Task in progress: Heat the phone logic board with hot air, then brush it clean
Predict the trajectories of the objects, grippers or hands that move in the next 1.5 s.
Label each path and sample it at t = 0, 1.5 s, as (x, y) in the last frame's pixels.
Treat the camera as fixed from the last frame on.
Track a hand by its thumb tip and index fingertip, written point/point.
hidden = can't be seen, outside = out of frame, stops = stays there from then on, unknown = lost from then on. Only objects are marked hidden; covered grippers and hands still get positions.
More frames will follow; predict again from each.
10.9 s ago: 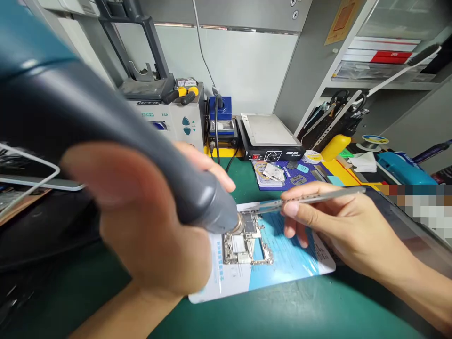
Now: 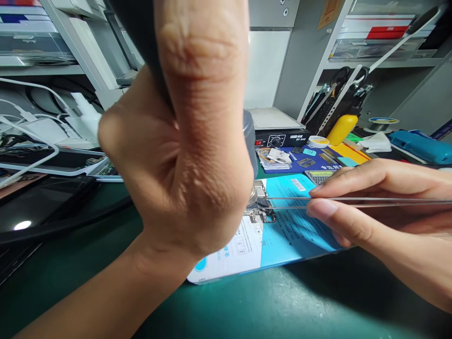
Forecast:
metal tweezers: (360, 202) (361, 212)
right hand: (305, 191)/(315, 208) (303, 211)/(305, 209)

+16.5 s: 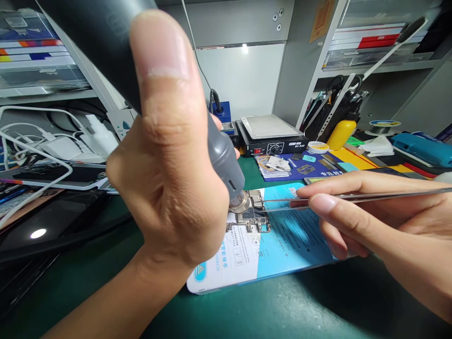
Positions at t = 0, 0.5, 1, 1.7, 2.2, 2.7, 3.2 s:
metal tweezers: hidden hidden hidden (414, 149) (388, 155) (372, 182) (370, 205)

